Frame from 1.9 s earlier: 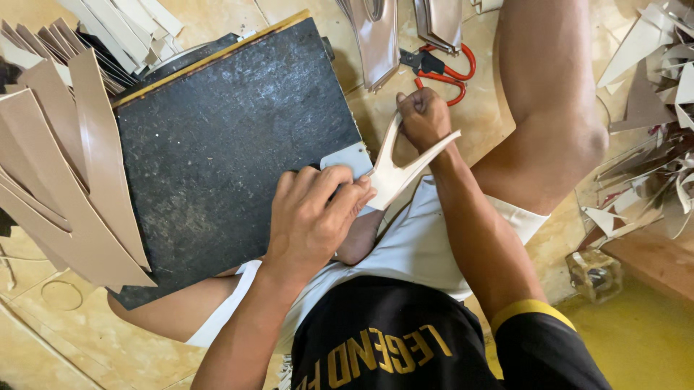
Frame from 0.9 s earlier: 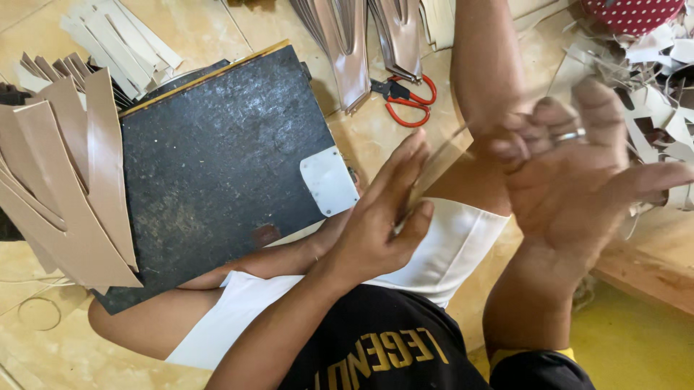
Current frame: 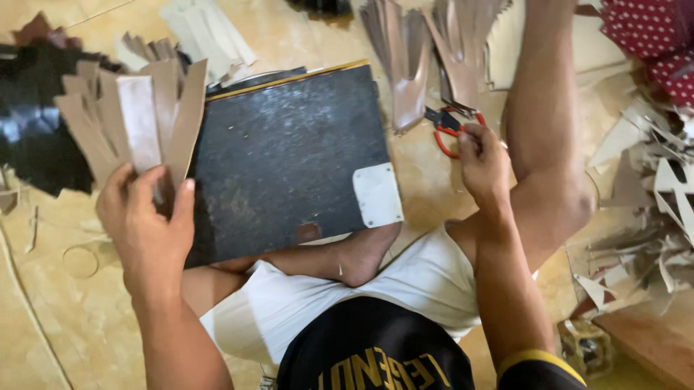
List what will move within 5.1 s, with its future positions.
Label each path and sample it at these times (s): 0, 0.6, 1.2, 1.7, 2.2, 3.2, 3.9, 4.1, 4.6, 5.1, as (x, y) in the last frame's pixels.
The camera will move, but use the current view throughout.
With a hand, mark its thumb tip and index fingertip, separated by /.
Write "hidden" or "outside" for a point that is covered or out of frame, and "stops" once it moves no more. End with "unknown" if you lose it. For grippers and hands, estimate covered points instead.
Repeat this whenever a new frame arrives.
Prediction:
Y-shaped tan leather strap: (150, 182) (181, 195) (329, 218) (376, 210) (385, 213) (404, 214) (409, 200) (422, 193) (450, 173) (318, 186)
left hand: (188, 187)/(159, 176) (187, 204)/(150, 182) (321, 246)/(320, 229) (376, 207)/(374, 183) (372, 216)/(374, 198) (388, 206)/(382, 198) (401, 205)/(395, 195) (400, 212)/(405, 191) (432, 224)/(422, 180) (311, 208)/(311, 178)
right hand: (463, 135)/(467, 128) (458, 168)/(458, 161) (371, 231)/(372, 198) (392, 203)/(391, 179) (417, 209)/(390, 189) (410, 164)/(407, 178) (417, 163)/(416, 177) (443, 156)/(440, 169) (473, 222)/(471, 221) (402, 202)/(400, 187)

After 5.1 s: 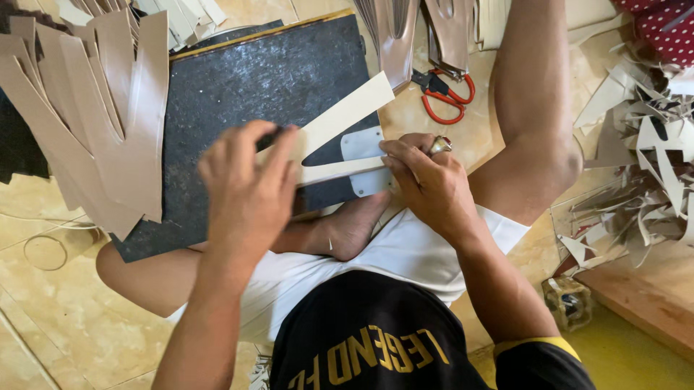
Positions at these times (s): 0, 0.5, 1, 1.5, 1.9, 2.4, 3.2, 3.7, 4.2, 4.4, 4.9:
Y-shaped tan leather strap: (298, 152) (279, 163) (295, 173) (320, 146) (350, 137) (364, 144) (365, 164) (367, 176) (377, 161) (373, 155) (388, 150)
left hand: (292, 174)/(290, 138) (358, 178)/(361, 160) (372, 188)/(375, 162) (373, 170)/(375, 158) (378, 164)/(383, 149) (397, 176)/(403, 156) (365, 180)/(351, 143) (349, 156)/(368, 132) (355, 180)/(355, 159) (357, 181)/(357, 162) (354, 184)/(362, 170)
right hand: (391, 163)/(387, 147) (387, 163)/(379, 152) (401, 145)/(399, 143) (395, 132)/(392, 145) (391, 126)/(389, 139) (394, 118)/(391, 132) (384, 156)/(382, 137) (401, 183)/(375, 165) (395, 150)/(392, 125) (383, 170)/(367, 150) (407, 170)/(402, 150)

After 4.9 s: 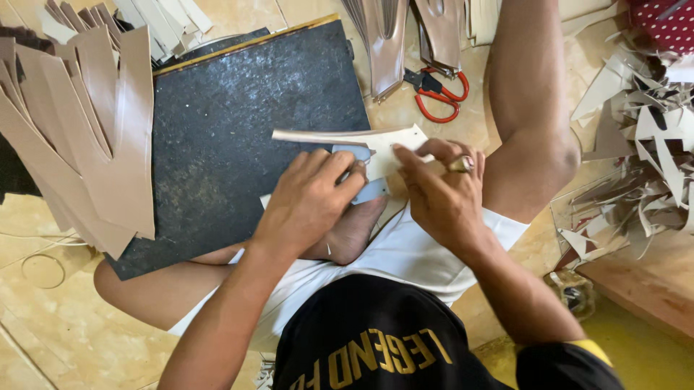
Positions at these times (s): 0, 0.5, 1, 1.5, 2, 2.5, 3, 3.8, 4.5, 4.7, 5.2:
Y-shaped tan leather strap: (384, 152) (400, 125) (412, 97) (425, 93) (512, 120) (255, 189) (243, 199) (276, 206) (372, 176) (382, 168) (399, 157)
left hand: (350, 188)/(358, 173) (369, 187)/(372, 161) (372, 178)/(372, 167) (384, 175)/(382, 165) (387, 187)/(335, 109) (242, 188)/(215, 153) (353, 179)/(353, 157) (370, 178)/(364, 168) (376, 173)/(363, 170) (382, 174)/(366, 170) (382, 170)/(372, 168)
right hand: (404, 171)/(398, 151) (386, 145)/(382, 139) (390, 124)/(388, 125) (399, 112)/(398, 115) (459, 136)/(488, 82) (377, 158)/(375, 137) (380, 159)/(372, 148) (388, 133)/(388, 149) (388, 114)/(389, 130) (383, 108)/(385, 124) (393, 108)/(401, 119)

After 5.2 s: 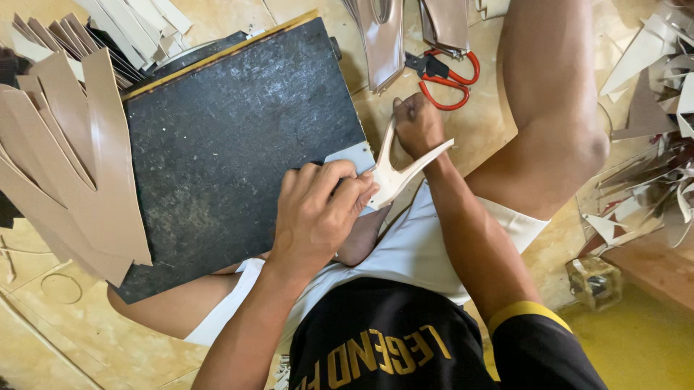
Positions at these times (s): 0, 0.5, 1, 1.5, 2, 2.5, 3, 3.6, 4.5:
Y-shaped tan leather strap: (390, 179) (408, 160) (509, 94) outside (463, 4) (450, 14) stops
Y-shaped tan leather strap: (104, 204) (104, 204) (104, 204) (104, 204) (104, 204) (121, 225) (343, 242) (353, 214) (367, 213)
left hand: (374, 188)/(364, 188) (380, 191)/(375, 182) (354, 191)/(351, 176) (355, 194)/(353, 184) (277, 202)/(268, 185) (150, 224)/(98, 213) (282, 279)/(274, 277) (351, 211)/(344, 179) (361, 192)/(354, 192)
right hand: (395, 97)/(405, 108) (432, 81)/(429, 104) (597, 39)/(510, 46) outside (435, 16)/outside (447, 160)/(454, 144) (407, 199)/(370, 194) (359, 189)/(363, 174) (377, 148)/(381, 160)

